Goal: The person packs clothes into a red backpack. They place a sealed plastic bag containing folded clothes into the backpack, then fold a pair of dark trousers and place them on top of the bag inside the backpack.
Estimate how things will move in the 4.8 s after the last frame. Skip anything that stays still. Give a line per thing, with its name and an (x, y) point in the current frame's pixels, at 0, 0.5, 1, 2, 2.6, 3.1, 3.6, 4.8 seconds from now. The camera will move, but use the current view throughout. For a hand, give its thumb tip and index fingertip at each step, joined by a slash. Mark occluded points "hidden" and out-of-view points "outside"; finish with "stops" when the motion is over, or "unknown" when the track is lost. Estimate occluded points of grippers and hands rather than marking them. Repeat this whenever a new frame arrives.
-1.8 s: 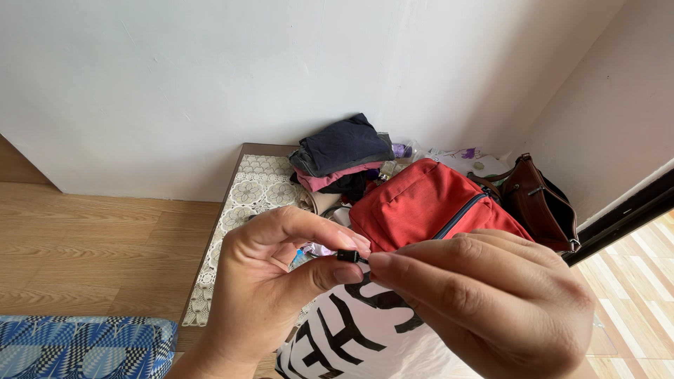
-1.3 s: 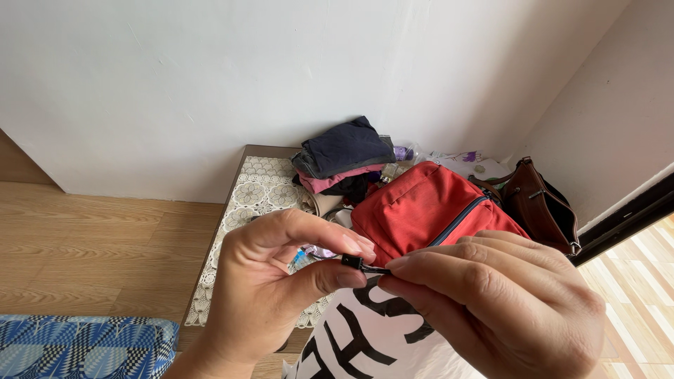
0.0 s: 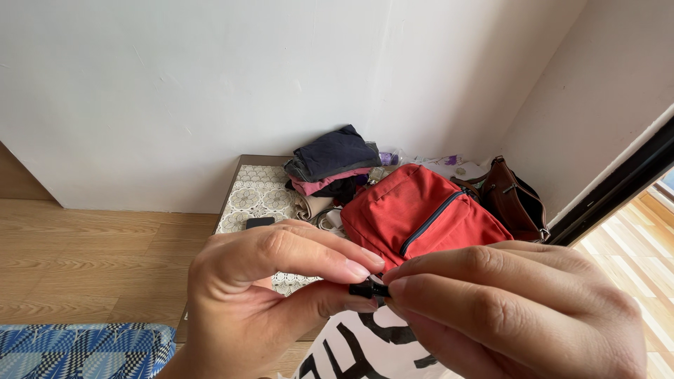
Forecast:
translucent SHEIN zip bag: (374, 347) (378, 358) (401, 357) (381, 341) (384, 346) (383, 342) (379, 342) (375, 308)
left hand: (373, 305)/(348, 279) (387, 308)/(369, 287) (380, 296)/(378, 286) (366, 285)/(349, 265) (377, 302)/(354, 276) (370, 295)/(356, 273) (375, 285)/(369, 257) (312, 225)/(299, 190)
right hand: (395, 309)/(407, 283) (419, 306)/(422, 283) (424, 295)/(426, 267) (414, 282)/(407, 268) (413, 287)/(409, 273) (408, 272)/(417, 261) (398, 301)/(414, 264) (435, 270)/(446, 259)

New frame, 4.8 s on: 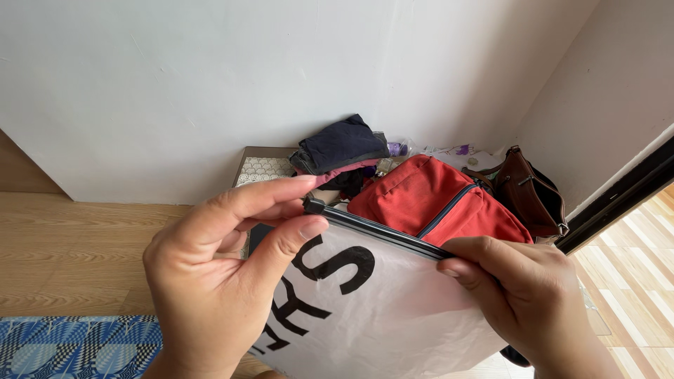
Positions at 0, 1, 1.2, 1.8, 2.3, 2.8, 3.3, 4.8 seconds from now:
translucent SHEIN zip bag: (379, 305) (399, 345) (395, 349) (397, 356) (415, 358) (412, 359) (397, 350) (334, 283)
left hand: (313, 220)/(299, 184) (396, 288)/(383, 259) (399, 297)/(393, 266) (404, 307)/(398, 284) (408, 317)/(401, 296) (406, 321)/(405, 293) (394, 306)/(377, 293) (191, 205)/(173, 200)
right hand: (442, 264)/(454, 253) (414, 274)/(434, 262) (414, 283)/(438, 267) (413, 309)/(433, 283) (419, 304)/(445, 280) (421, 308)/(443, 280) (384, 312)/(417, 270) (493, 233)/(510, 215)

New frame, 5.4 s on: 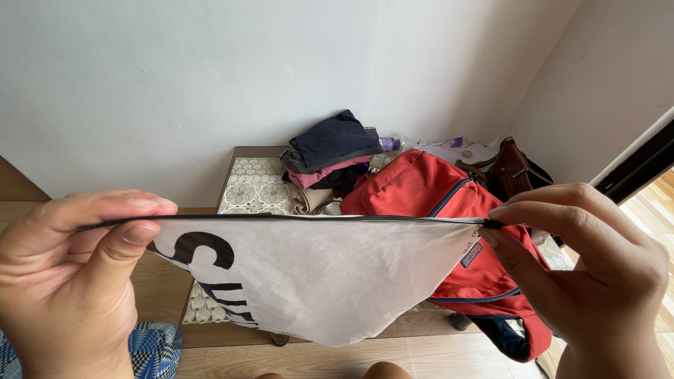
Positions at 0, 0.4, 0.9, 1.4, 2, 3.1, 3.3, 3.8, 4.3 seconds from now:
translucent SHEIN zip bag: (316, 276) (314, 278) (336, 286) (425, 289) (361, 294) (457, 253) (487, 248) (525, 259) (516, 258)
left hand: (154, 216)/(139, 213) (153, 228)/(137, 225) (174, 213)/(127, 164) (348, 256)/(354, 245) (326, 262)/(323, 236) (358, 208)/(353, 196) (381, 202)/(378, 189) (409, 207)/(410, 190) (402, 204)/(414, 162)
right hand: (493, 225)/(507, 209) (486, 220)/(500, 206) (473, 233)/(489, 216) (455, 243)/(464, 222) (389, 236)/(390, 226) (592, 180)/(592, 177) (637, 172)/(635, 173) outside outside

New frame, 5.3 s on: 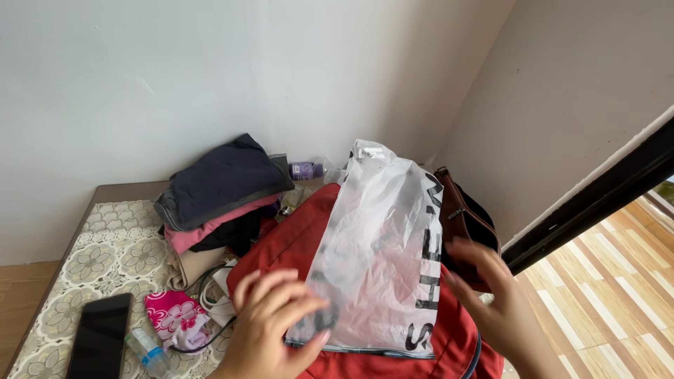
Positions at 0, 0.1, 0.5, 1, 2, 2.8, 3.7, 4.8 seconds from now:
translucent SHEIN zip bag: (377, 258) (377, 258) (373, 247) (370, 233) (372, 282) stops
navy blue T-shirt: (223, 180) (223, 180) (223, 180) (223, 180) (167, 261) (288, 159) (134, 175) (186, 142)
left hand: (324, 334)/(322, 307) (352, 295)/(350, 273) (367, 302)/(350, 253) (360, 300)/(361, 276) (102, 208)/(163, 205) (157, 79)/(103, 63) outside outside
right hand: (452, 281)/(454, 254) (413, 244)/(419, 209) (331, 214)/(340, 189) (314, 186)/(316, 179) (248, 256)/(238, 243) (425, 116)/(427, 99) (352, 123)/(352, 128) outside

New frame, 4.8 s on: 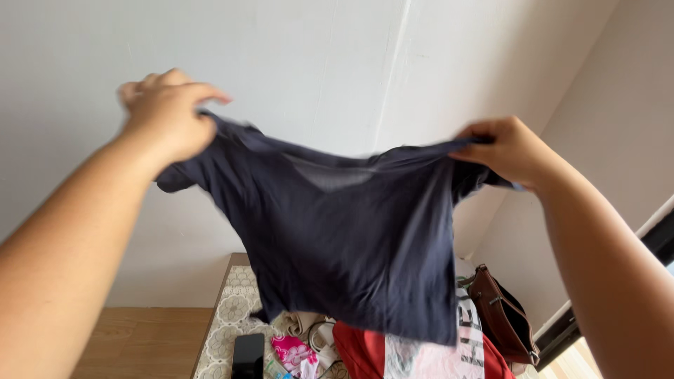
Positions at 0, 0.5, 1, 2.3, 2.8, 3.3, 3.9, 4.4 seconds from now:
navy blue T-shirt: (342, 237) (313, 237) (356, 279) (353, 364) (355, 357) (355, 353) (351, 344) (353, 303)
left hand: (207, 126)/(225, 104) (309, 105)/(313, 94) (192, 123)/(199, 120) (210, 372)/(210, 368) (252, 332)/(230, 328) (223, 322)/(223, 309) (144, 286)/(149, 277) (100, 232)/(99, 229)
right hand: (454, 156)/(453, 153) (338, 350)/(337, 301) (517, 247)/(511, 236) (482, 351)/(480, 345) (459, 341)/(460, 341) (484, 328)/(476, 332) (589, 293)/(582, 296) (627, 288)/(613, 279)

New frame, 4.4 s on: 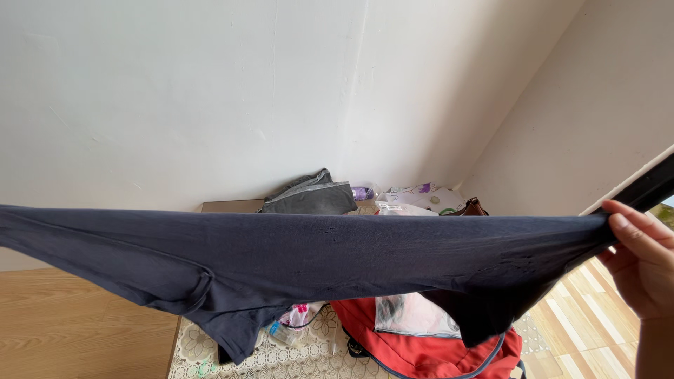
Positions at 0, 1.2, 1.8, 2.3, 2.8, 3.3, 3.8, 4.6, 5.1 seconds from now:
navy blue T-shirt: (337, 256) (341, 244) (346, 285) (347, 305) (350, 302) (358, 301) (356, 302) (348, 299) (344, 305)
left hand: (26, 201)/(26, 197) (104, 279)/(107, 276) (154, 364)/(161, 360) (198, 372)/(190, 356) (215, 344)/(211, 335) (216, 312)/(243, 320) (211, 311)/(246, 325) (216, 346)/(216, 334) (246, 286)/(242, 280)
right hand: (615, 220)/(602, 212) (563, 280)/(561, 277) (516, 337)/(512, 330) (493, 359)/(490, 348) (437, 307)/(439, 281) (287, 302)/(293, 282) (290, 369)/(274, 368) (328, 308)/(325, 304) (441, 247)/(441, 229)

